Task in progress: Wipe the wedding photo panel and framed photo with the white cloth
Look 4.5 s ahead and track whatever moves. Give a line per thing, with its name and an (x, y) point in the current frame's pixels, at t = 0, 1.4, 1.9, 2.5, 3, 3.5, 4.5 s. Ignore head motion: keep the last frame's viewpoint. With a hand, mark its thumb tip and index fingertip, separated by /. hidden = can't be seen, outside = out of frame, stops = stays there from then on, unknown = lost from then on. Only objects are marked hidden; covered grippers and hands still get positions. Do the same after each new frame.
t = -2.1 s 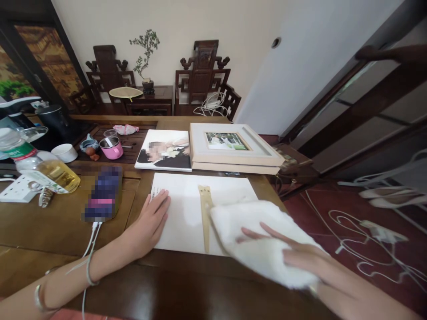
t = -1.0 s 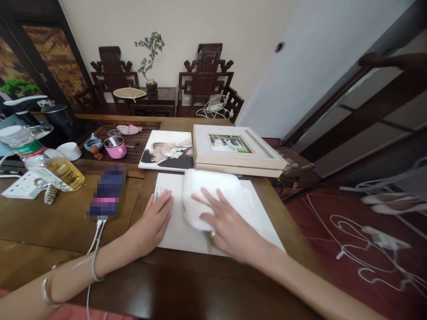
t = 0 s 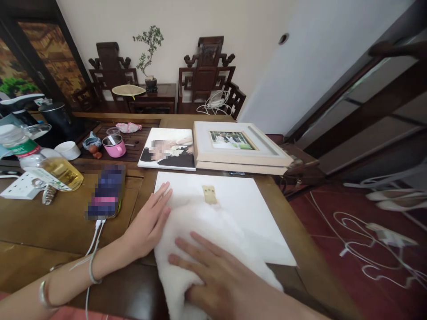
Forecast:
white fluffy cloth: (208, 258) (268, 230) (265, 224) (237, 197) (217, 221) (220, 259) (221, 249)
left hand: (169, 209)/(177, 190) (171, 218)/(180, 201) (171, 217)/(179, 201) (171, 216)/(180, 199) (170, 216)/(180, 199) (167, 216)/(180, 199) (169, 212)/(179, 194)
right hand: (201, 306)/(191, 304) (300, 261)/(272, 247) (290, 263)/(262, 251) (235, 225)/(215, 219) (251, 257)/(221, 256) (215, 291)/(203, 296) (223, 288)/(204, 289)

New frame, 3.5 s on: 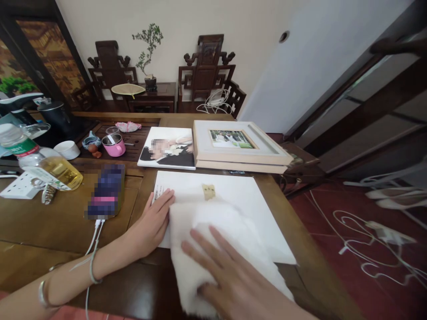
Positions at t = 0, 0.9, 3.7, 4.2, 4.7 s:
white fluffy cloth: (220, 258) (221, 248) (278, 250) (248, 191) (256, 222)
right hand: (215, 290)/(203, 294) (223, 287)/(204, 288) (297, 294)/(272, 295) (260, 218)/(240, 218) (286, 256)/(253, 239)

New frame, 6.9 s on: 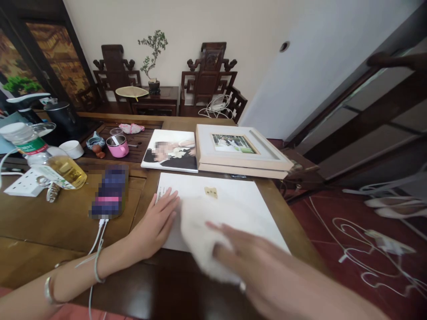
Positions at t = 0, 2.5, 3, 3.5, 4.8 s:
white fluffy cloth: (219, 236) hidden (251, 194) hidden (227, 257)

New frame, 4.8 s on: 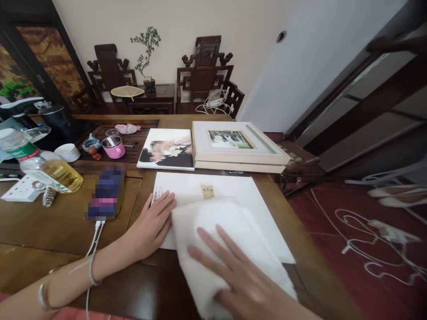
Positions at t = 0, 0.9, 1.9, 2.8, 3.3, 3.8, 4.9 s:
white fluffy cloth: (223, 255) (224, 264) (209, 211) (274, 216) (254, 199) (277, 254) hidden
right hand: (230, 289)/(219, 300) (224, 314)/outside (227, 242)/(203, 238) (301, 244)/(278, 236) (265, 219)/(247, 226) (296, 296)/(265, 287) unknown

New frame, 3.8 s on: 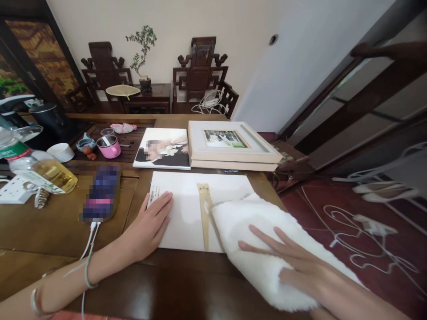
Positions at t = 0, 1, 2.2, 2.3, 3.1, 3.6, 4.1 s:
white fluffy cloth: (270, 249) hidden (226, 228) (233, 261) (223, 255) (204, 194) (214, 223)
left hand: (167, 218)/(177, 201) (168, 218)/(178, 200) (168, 218)/(178, 201) (168, 219)/(178, 201) (165, 219)/(178, 200) (164, 212)/(174, 190) (166, 216)/(176, 199)

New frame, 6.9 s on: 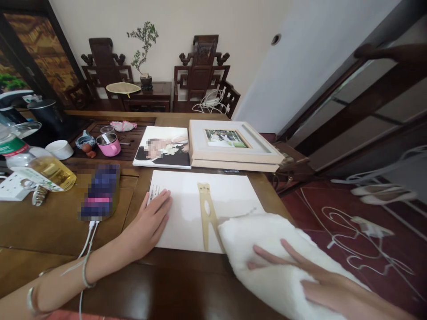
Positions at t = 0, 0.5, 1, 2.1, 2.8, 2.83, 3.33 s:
white fluffy cloth: hidden (247, 194) hidden (208, 198) (206, 187) (206, 189) (227, 244)

